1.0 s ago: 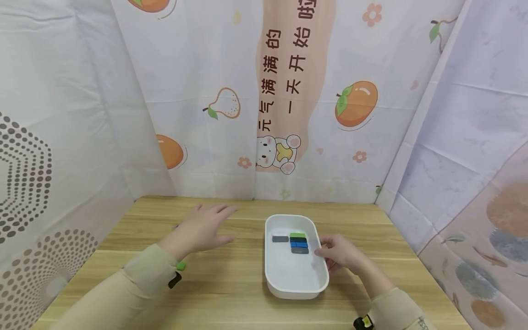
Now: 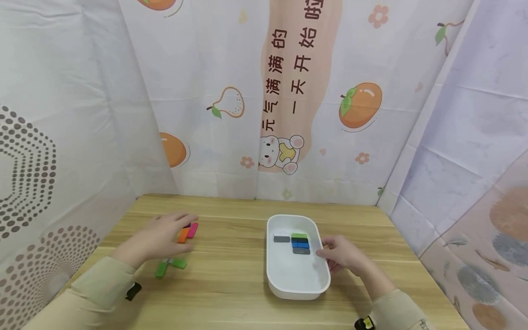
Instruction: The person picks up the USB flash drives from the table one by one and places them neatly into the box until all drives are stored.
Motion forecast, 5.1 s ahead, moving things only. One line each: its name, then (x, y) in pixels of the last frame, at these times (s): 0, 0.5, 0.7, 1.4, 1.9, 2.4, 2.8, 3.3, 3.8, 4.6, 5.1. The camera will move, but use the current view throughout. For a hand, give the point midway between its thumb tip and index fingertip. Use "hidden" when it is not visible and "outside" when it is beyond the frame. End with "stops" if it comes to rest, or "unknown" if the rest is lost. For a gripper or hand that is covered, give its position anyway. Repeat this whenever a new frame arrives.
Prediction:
green USB flash drive: (177, 263) (177, 263) (177, 263) (177, 263) (178, 263) (181, 261) (182, 259) (183, 258) (186, 251) (209, 241) (228, 239)
left hand: (192, 236) (183, 243) (178, 248) (169, 264) (165, 268) (167, 267) (168, 266) (170, 265) (175, 259) (197, 249) (218, 245)

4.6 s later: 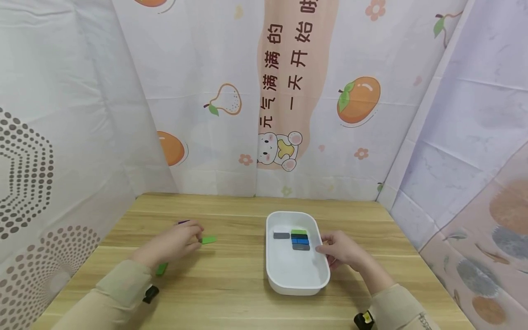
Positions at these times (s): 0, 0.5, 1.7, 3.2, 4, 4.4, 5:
green USB flash drive: (207, 239) (227, 236) (263, 226) (284, 226) (287, 232) (285, 235) (285, 239)
left hand: (196, 247) (217, 243) (254, 233) (276, 231) (278, 238) (276, 240) (272, 239)

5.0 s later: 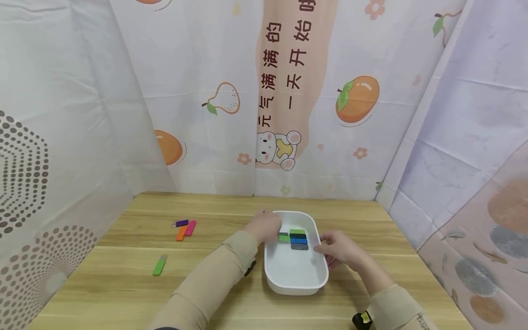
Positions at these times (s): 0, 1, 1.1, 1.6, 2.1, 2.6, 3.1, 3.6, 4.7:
left hand: (271, 239) (272, 238) (273, 238) (273, 237) (280, 236) (273, 229) (253, 227) (231, 225) (179, 239)

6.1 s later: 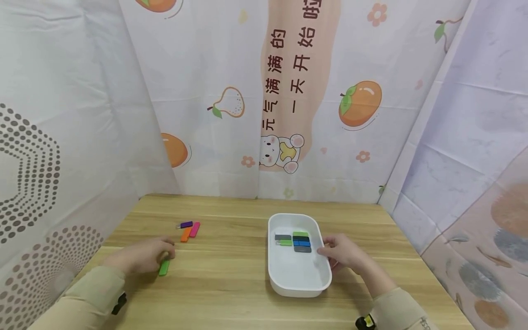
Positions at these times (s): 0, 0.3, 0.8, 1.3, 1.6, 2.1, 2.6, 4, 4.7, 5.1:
green USB flash drive: (164, 267) (166, 266) (167, 265) (171, 262) (174, 259) (181, 251) (194, 245) (236, 228) (258, 221) (269, 220)
left hand: (158, 266) (158, 267) (154, 267) (158, 267) (160, 265) (170, 257) (181, 251) (227, 236) (247, 229) (258, 227)

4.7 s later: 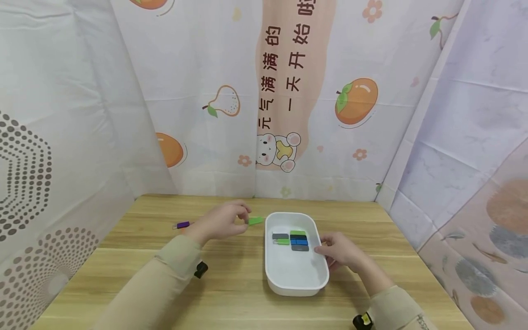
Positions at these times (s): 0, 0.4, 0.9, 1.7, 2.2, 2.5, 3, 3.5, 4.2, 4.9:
green USB flash drive: (254, 221) (265, 219) (278, 224) (284, 231) (285, 237) (285, 241) (285, 245) stops
left hand: (243, 229) (255, 227) (268, 231) (275, 238) (275, 243) (273, 244) (274, 245) (274, 246) (274, 245) (273, 232)

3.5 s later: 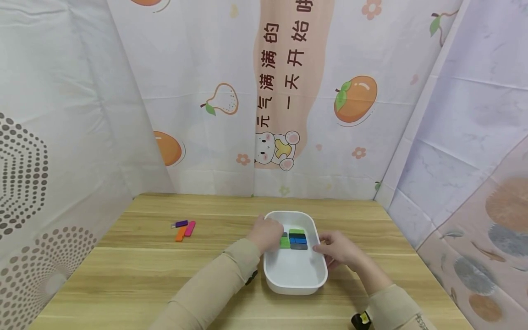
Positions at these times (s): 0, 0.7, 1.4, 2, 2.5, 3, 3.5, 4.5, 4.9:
left hand: (273, 244) (273, 244) (271, 231) (253, 223) (231, 217) (209, 210) (189, 209) (174, 227) (174, 242)

